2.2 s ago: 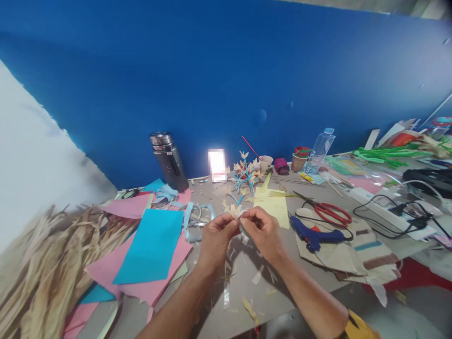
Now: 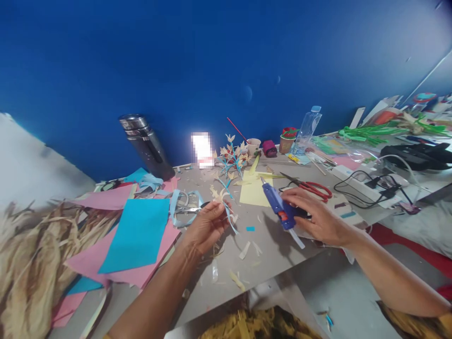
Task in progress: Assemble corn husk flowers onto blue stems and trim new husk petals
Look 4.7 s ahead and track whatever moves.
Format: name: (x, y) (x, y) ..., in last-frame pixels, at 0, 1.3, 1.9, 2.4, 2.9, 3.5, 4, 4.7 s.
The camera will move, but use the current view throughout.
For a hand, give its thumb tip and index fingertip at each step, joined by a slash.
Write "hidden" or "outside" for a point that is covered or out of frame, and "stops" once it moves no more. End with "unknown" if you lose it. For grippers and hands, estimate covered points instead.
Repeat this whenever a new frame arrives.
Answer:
blue hot glue gun: (280, 208) (256, 210) (261, 222) (256, 222) (257, 222) (267, 212) (281, 203) (276, 205)
corn husk flower with light blue wrapped stem: (222, 202) (226, 205) (225, 201) (227, 202) (227, 202) (225, 200) (226, 202) (231, 206)
left hand: (227, 205)/(224, 205) (237, 209)/(236, 212) (233, 207)/(232, 214) (233, 210)/(231, 216) (232, 210)/(231, 217) (231, 208)/(230, 214) (234, 207)/(228, 213) (239, 213)/(237, 217)
right hand: (292, 216)/(279, 201) (244, 216)/(248, 213) (250, 228)/(258, 225) (247, 226)/(261, 227) (247, 225)/(262, 228) (260, 217)/(272, 215) (293, 207)/(285, 203) (239, 209)/(237, 211)

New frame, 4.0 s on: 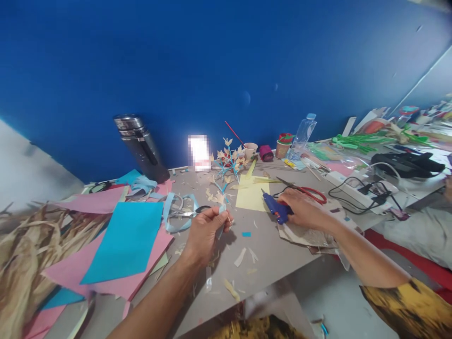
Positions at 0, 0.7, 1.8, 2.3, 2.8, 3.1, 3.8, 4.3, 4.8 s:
corn husk flower with light blue wrapped stem: (222, 206) (228, 211) (235, 215) (231, 213) (230, 209) (231, 212) (237, 216) stops
left hand: (231, 212)/(225, 218) (236, 218)/(233, 223) (236, 222)/(235, 226) (229, 219)/(232, 225) (232, 217)/(229, 219) (235, 217)/(230, 218) (239, 225)/(237, 224) (238, 224)/(239, 227) (238, 224)/(235, 227)
right hand: (289, 212)/(282, 208) (236, 214)/(234, 216) (238, 216)/(241, 222) (236, 213)/(238, 219) (234, 209)/(235, 215) (235, 210)/(234, 214) (241, 210)/(236, 213) (238, 207)/(245, 216) (245, 216)/(239, 213)

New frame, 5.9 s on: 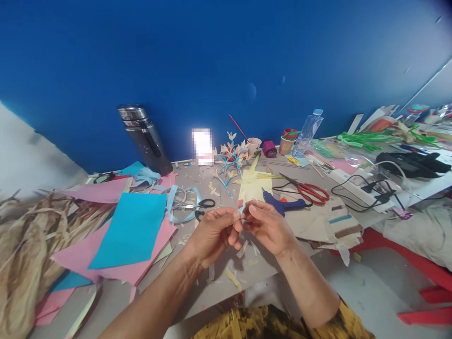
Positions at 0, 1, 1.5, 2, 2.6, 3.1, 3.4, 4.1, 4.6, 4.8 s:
corn husk flower with light blue wrapped stem: (242, 209) (244, 214) (240, 203) (245, 210) (250, 213) (247, 211) (249, 214) (253, 211) stops
left hand: (243, 213)/(242, 221) (243, 218)/(244, 223) (242, 213)/(241, 218) (244, 218)/(245, 226) (248, 219)/(248, 227) (246, 218)/(246, 228) (250, 219)/(248, 231) (250, 221)/(249, 233) (250, 222)/(252, 232) (251, 223)/(252, 236)
right hand: (251, 209)/(244, 208) (245, 206)/(254, 211) (255, 205)/(256, 212) (249, 211)/(242, 211) (254, 209)/(253, 211) (252, 213)/(247, 213) (249, 215)/(250, 218) (251, 217)/(249, 222) (252, 215)/(247, 220) (249, 218)/(253, 223)

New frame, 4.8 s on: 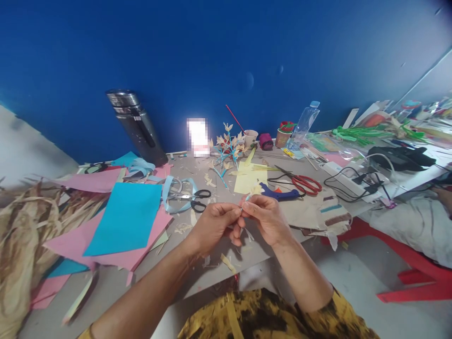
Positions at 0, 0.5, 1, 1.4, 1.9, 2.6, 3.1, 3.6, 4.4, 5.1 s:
corn husk flower with light blue wrapped stem: (246, 199) (243, 199) (247, 201) (246, 202) (243, 203) (243, 200) (223, 182) (226, 184) (239, 202) (234, 198)
left hand: (245, 211)/(246, 223) (245, 211)/(245, 223) (240, 205)/(246, 222) (244, 216)/(244, 223) (240, 215)/(241, 219) (239, 211)/(241, 215) (229, 196)/(226, 201) (231, 198)/(230, 204) (235, 203)/(235, 214) (234, 205)/(232, 211)
right hand: (243, 206)/(247, 211) (243, 206)/(241, 207) (242, 205)/(248, 213) (242, 208)/(246, 216) (241, 205)/(246, 213) (239, 202)/(243, 209) (237, 204)/(239, 212) (240, 203)/(237, 208) (238, 201)/(242, 209) (232, 197)/(237, 206)

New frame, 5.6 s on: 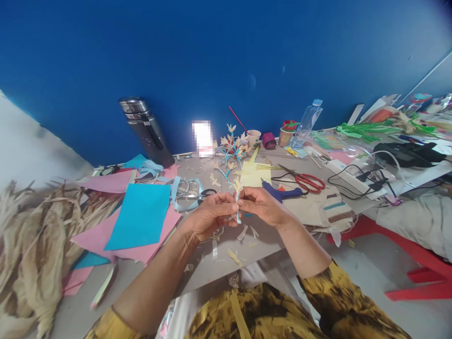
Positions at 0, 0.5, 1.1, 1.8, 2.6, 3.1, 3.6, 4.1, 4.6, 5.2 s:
corn husk flower with light blue wrapped stem: (237, 198) (234, 198) (220, 194) (219, 195) (222, 191) (222, 193) (223, 192) (224, 189) stops
left hand: (240, 208)/(235, 208) (242, 211)/(236, 206) (235, 199)/(230, 199) (235, 200)/(228, 199) (237, 198)/(233, 199) (239, 200)/(235, 200) (239, 199)/(237, 199) (237, 198)/(235, 203) (233, 195)/(230, 200) (232, 193)/(230, 197)
right hand: (237, 203)/(240, 207) (234, 204)/(239, 209) (233, 211)/(238, 207) (239, 201)/(241, 206) (242, 201)/(243, 204) (245, 203)/(245, 207) (241, 201)/(243, 203) (246, 205)/(241, 206) (277, 191)/(267, 185) (286, 196)/(276, 189)

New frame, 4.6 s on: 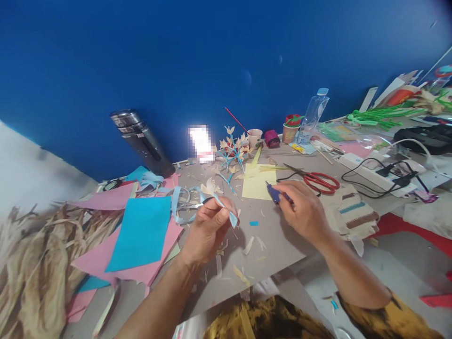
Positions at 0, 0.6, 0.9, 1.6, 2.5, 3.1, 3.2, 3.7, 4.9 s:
blue hot glue gun: (278, 196) (282, 198) (291, 206) (280, 228) (277, 228) (283, 199) (283, 197) (281, 201) (281, 201)
left hand: (231, 210)/(229, 215) (232, 206)/(231, 211) (232, 205)/(230, 209) (235, 208)/(233, 209) (234, 205)/(231, 210) (231, 199)/(224, 208) (229, 200)/(223, 207) (229, 202)/(223, 212) (229, 202)/(224, 210)
right hand: (284, 198)/(272, 191) (295, 200)/(284, 193) (296, 212)/(284, 196) (280, 225)/(279, 222) (280, 226)/(280, 223) (295, 200)/(283, 190) (299, 201)/(283, 190) (239, 213)/(235, 210) (241, 208)/(240, 213)

